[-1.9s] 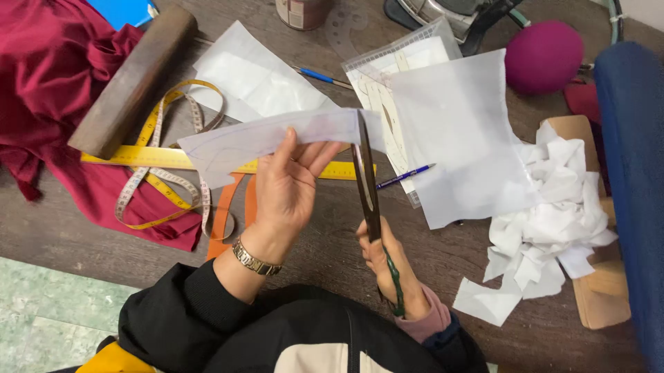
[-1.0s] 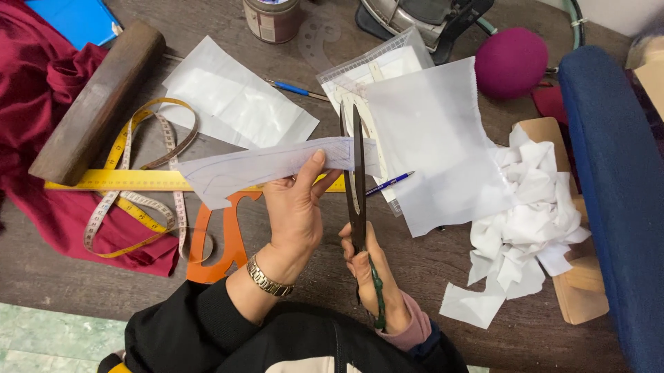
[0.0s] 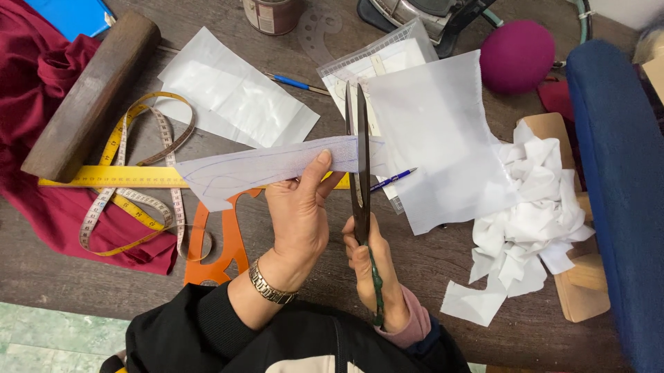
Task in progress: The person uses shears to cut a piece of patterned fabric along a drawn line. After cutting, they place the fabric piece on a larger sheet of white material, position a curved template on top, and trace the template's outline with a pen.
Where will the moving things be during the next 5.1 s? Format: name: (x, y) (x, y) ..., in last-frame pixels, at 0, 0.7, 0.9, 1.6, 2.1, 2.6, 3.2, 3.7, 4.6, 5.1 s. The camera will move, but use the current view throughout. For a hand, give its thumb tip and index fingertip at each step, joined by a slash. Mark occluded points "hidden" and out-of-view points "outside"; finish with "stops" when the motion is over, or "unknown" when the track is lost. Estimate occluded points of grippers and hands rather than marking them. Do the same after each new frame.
large tailor's shears with green-wrapped handle: (362, 211) (362, 204) (362, 199) (360, 190) (351, 178) (361, 192) (363, 196) (361, 204) stops
white fabric strip with blue drawn lines: (277, 164) (275, 159) (274, 154) (272, 149) (263, 135) (271, 147) (272, 151) stops
left hand: (324, 157)/(318, 152) (327, 146)/(319, 139) (324, 141)/(317, 133) (317, 137)/(310, 129) (301, 125)/(297, 117) (322, 136)/(313, 126) (325, 141)/(316, 132) (321, 145)/(318, 139) stops
right hand: (362, 251)/(341, 231) (366, 216)/(344, 218) (354, 207)/(344, 230) (351, 231)/(346, 216) (341, 215)/(341, 207) (349, 213)/(345, 229) (367, 217)/(344, 217) (359, 246)/(339, 226) (355, 243)/(340, 231) (352, 238)/(340, 231)

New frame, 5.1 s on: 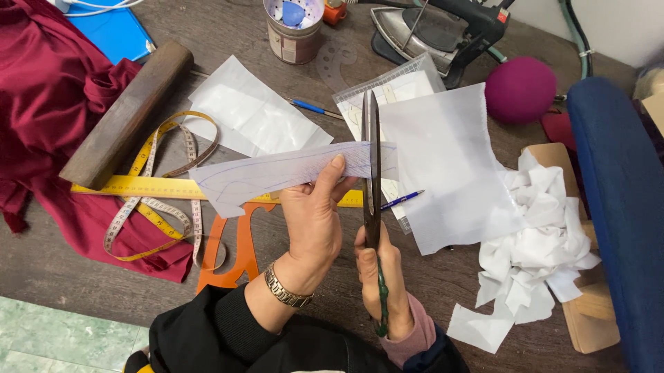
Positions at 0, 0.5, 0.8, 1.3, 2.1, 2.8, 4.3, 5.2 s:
large tailor's shears with green-wrapped handle: (372, 218) (372, 218) (373, 218) (423, 202) (410, 202) (381, 248) (381, 248) (381, 241)
white fabric strip with blue drawn lines: (290, 169) (291, 169) (293, 170) (315, 175) (334, 160) (306, 132) (315, 130) (311, 121)
left hand: (337, 161)/(333, 157) (339, 161)/(335, 157) (340, 164)/(336, 157) (371, 209)/(363, 195) (358, 205)/(343, 166) (331, 179)/(309, 126) (336, 189)/(324, 132) (338, 187)/(318, 130)
right hand: (365, 250)/(353, 245) (365, 248)/(352, 244) (363, 249)/(351, 241) (393, 223)/(379, 214) (378, 226)/(375, 224) (392, 285)/(360, 263) (395, 284)/(366, 266) (384, 274)/(371, 273)

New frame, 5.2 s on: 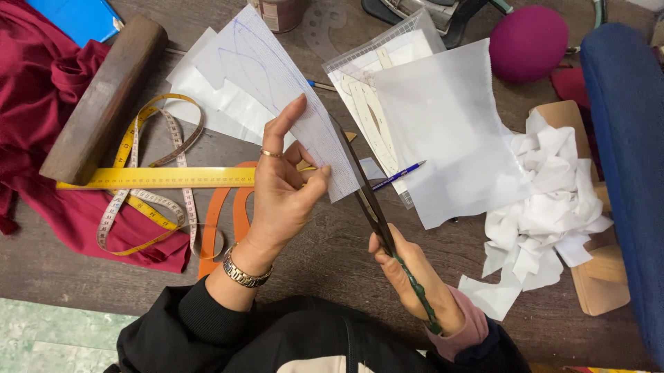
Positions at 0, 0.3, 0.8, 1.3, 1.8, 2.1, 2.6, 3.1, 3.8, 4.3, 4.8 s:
white fabric strip with blue drawn lines: (292, 93) (291, 96) (290, 96) (290, 96) (294, 98) (292, 99) (292, 100) (293, 101) (294, 104) (307, 118) (310, 122)
left hand: (328, 166)/(301, 104) (328, 166)/(301, 103) (327, 167)/(302, 104) (327, 167)/(302, 104) (330, 169)/(306, 106) (331, 171)/(306, 106) (330, 169)/(306, 104) (330, 170)/(306, 106) (332, 172)/(307, 104) (339, 182)/(304, 104) (340, 186)/(309, 106)
right hand: (382, 256)/(370, 254) (385, 260)/(370, 256) (380, 257)/(374, 261) (377, 256)/(375, 263) (386, 257)/(368, 255) (379, 255)/(373, 260) (378, 253)/(370, 260) (375, 251)/(371, 260) (377, 254)/(371, 262) (375, 241)/(362, 246) (373, 243)/(369, 254)

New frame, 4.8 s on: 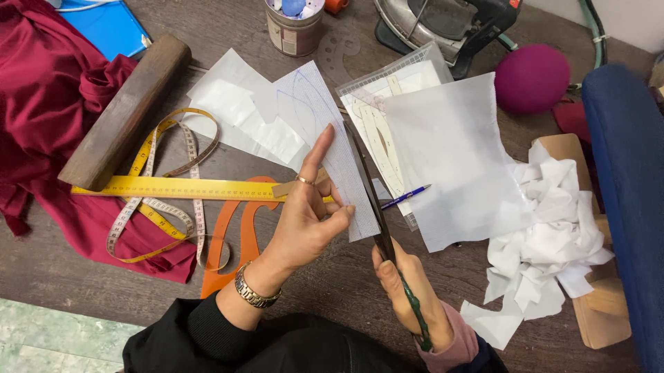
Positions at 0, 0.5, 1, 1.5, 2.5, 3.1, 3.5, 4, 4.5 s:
white fabric strip with blue drawn lines: (329, 145) (330, 146) (330, 148) (335, 152) (343, 162) (338, 166) (345, 180) stops
left hand: (353, 207)/(328, 131) (352, 207)/(328, 130) (352, 208)/(329, 131) (356, 215)/(331, 134) (363, 222)/(337, 141) (336, 182)/(317, 138) (347, 191)/(320, 135) stops
right hand: (384, 265)/(377, 275) (380, 260)/(375, 272) (380, 259)/(375, 271) (388, 258)/(364, 257) (383, 256)/(359, 237) (378, 261)/(362, 262) (388, 260)/(364, 219) (385, 260)/(362, 230) (384, 258)/(361, 240)

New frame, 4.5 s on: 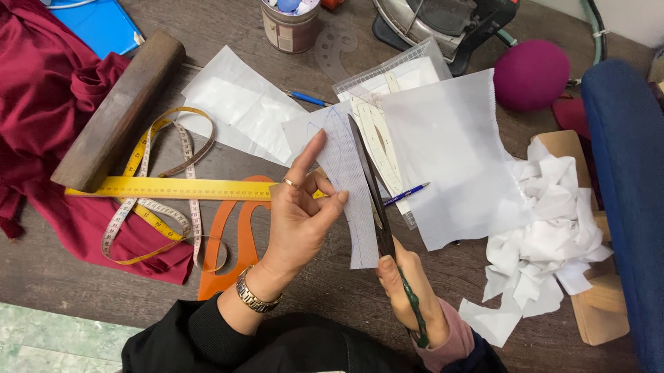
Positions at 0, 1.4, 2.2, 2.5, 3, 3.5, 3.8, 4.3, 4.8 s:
large tailor's shears with green-wrapped handle: (383, 230) (389, 220) (390, 219) (390, 219) (394, 218) stops
white fabric strip with blue drawn lines: (345, 181) (360, 195) (361, 196) (362, 197) (366, 203) stops
left hand: (346, 193)/(320, 136) (358, 207)/(341, 152) (358, 209)/(344, 152) (359, 208)/(344, 152) (362, 214)/(355, 160) (362, 216)/(357, 160) stops
right hand: (382, 259)/(359, 240) (391, 252)/(362, 227) (389, 251)/(374, 254) (388, 249)/(379, 258) (402, 250)/(378, 254) (401, 245)/(382, 255) (400, 245)/(384, 255) (401, 246)/(386, 258) (400, 247)/(392, 262)

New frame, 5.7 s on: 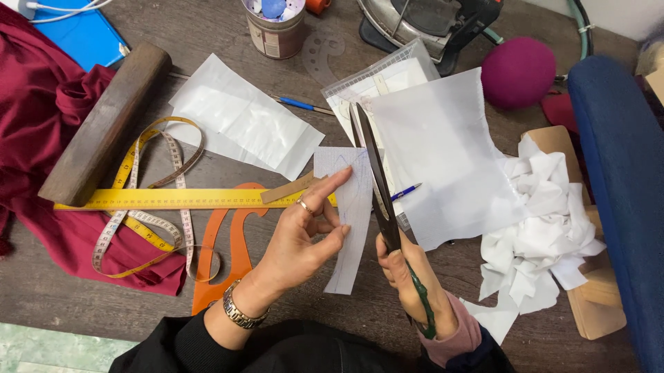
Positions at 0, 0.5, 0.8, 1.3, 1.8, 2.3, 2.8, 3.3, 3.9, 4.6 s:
large tailor's shears with green-wrapped handle: (388, 221) (388, 221) (388, 221) (387, 220) (389, 221) (410, 206) (443, 215) (402, 207) (361, 230) (361, 224)
white fabric strip with blue drawn lines: (355, 214) (356, 215) (356, 216) (355, 216) (357, 217) (337, 251) (368, 202) (286, 161) (250, 146) (252, 151)
left hand: (348, 229)/(348, 174) (350, 230)/(350, 173) (349, 229)/(349, 174) (348, 230)/(350, 176) (350, 230)/(352, 176) (316, 261)/(369, 234) (331, 223)/(329, 210) (323, 188)/(312, 161) (320, 182)/(294, 147) (324, 185)/(299, 150)
right hand: (391, 252)/(381, 263) (396, 253)/(375, 260) (392, 255)/(372, 258) (391, 252)/(378, 262) (392, 249)/(382, 263) (383, 235)/(383, 229) (407, 222)/(405, 228) (389, 228)/(372, 235) (375, 264)/(343, 248) (353, 252)/(334, 253)

